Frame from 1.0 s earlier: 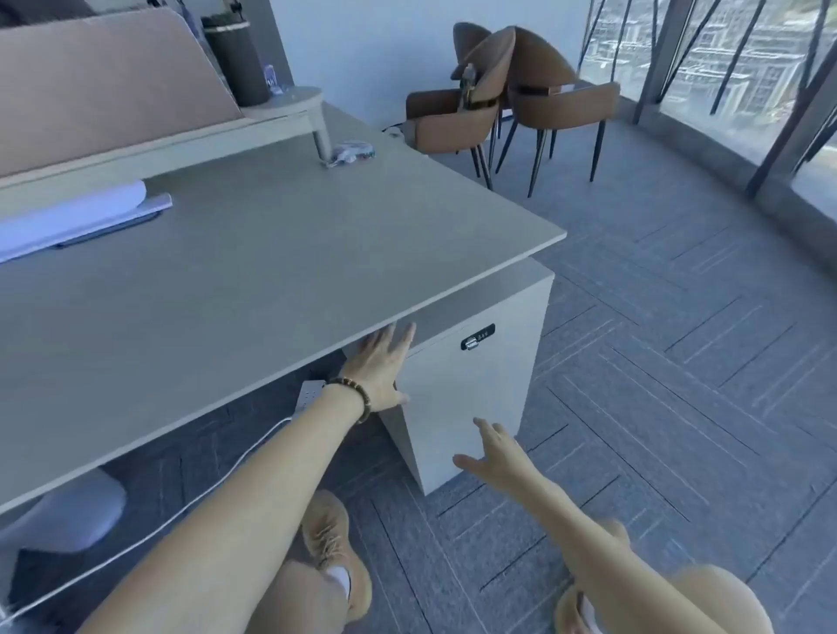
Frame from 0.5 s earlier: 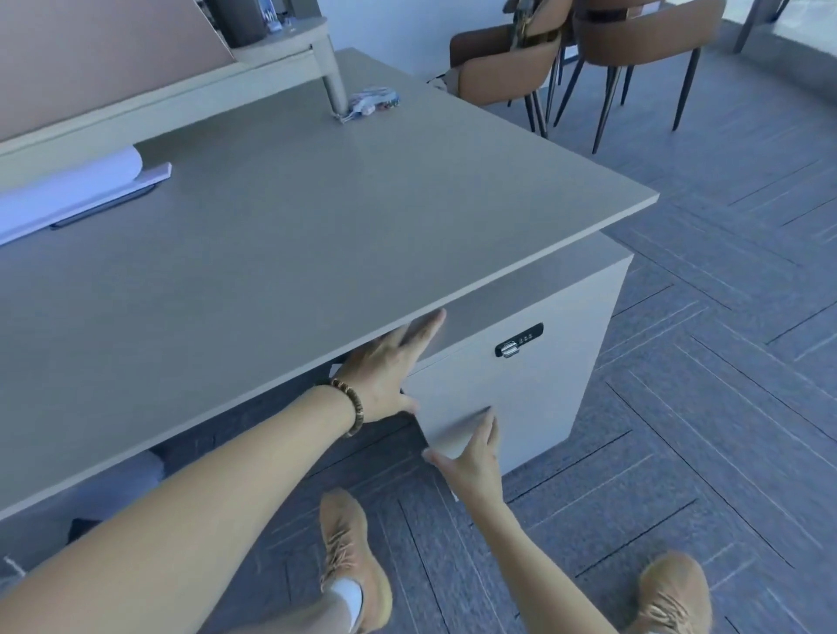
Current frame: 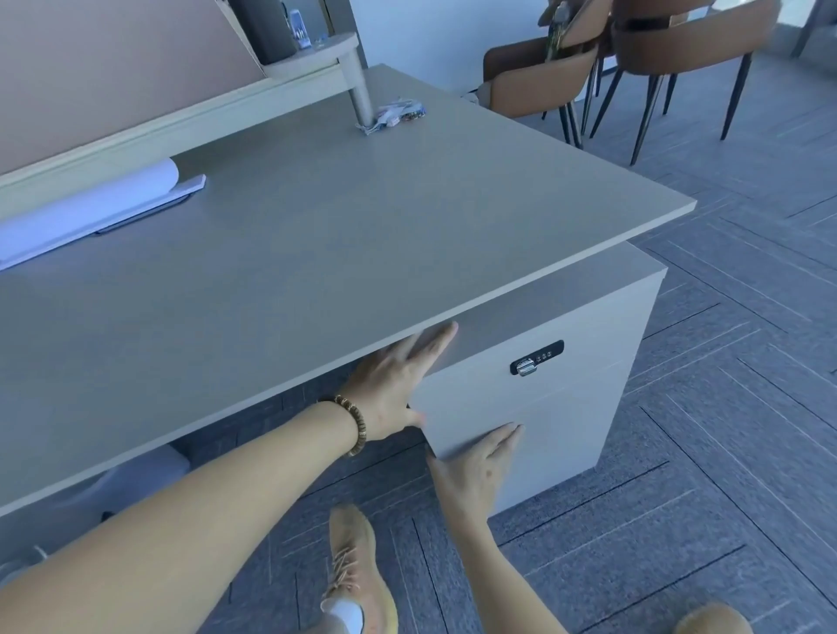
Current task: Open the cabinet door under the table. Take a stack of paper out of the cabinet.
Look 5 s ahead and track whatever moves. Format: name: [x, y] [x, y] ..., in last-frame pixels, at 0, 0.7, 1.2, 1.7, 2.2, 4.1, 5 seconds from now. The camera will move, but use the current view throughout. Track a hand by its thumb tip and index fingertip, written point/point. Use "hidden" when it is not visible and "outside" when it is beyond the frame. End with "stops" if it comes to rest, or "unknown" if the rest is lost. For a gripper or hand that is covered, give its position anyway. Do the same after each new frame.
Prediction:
light gray cabinet door: [534, 442] [593, 489] [659, 531] [702, 505] [712, 484] [720, 486] [720, 486]
stack of white paper: hidden [514, 464] [514, 464] [514, 464] [514, 464] [521, 458] [534, 481]
left hand: [423, 419]/[453, 321] [424, 422]/[448, 320] [439, 457]/[443, 334] [447, 455]/[442, 332] [488, 456]/[455, 358] [514, 512]/[487, 507] [518, 509]/[518, 515]
right hand: [424, 447]/[514, 425] [515, 569]/[553, 485] [678, 621]/[669, 541] [790, 620]/[829, 554] [709, 538]/[766, 484] [580, 500]/[572, 491] [557, 496]/[564, 496]

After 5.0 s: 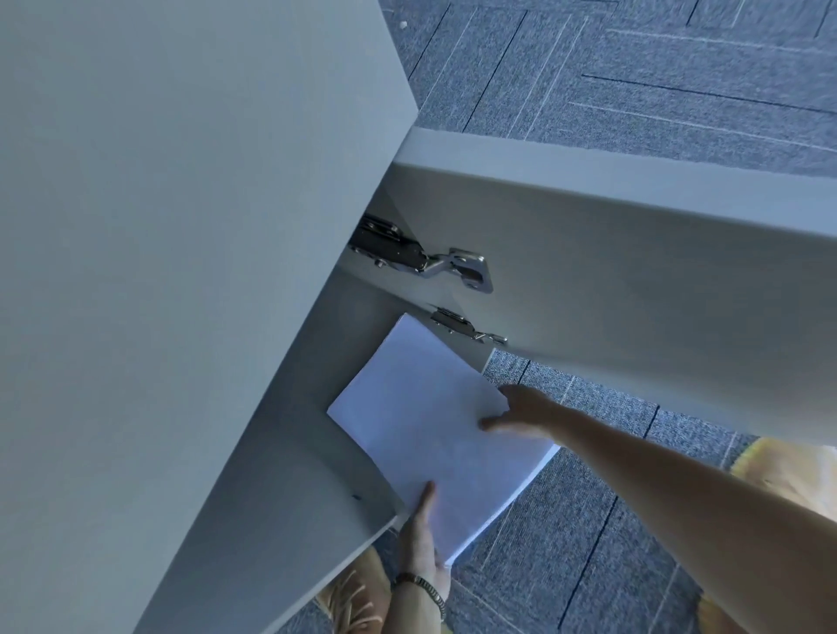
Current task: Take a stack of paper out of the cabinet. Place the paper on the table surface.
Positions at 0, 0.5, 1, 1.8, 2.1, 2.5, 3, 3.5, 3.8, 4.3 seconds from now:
stack of white paper: [438, 431] [484, 565] hidden hidden hidden hidden hidden hidden hidden hidden
left hand: [441, 484]/[447, 483] outside/[458, 606] unknown
right hand: [477, 429]/[487, 410] [554, 567]/[553, 495] unknown

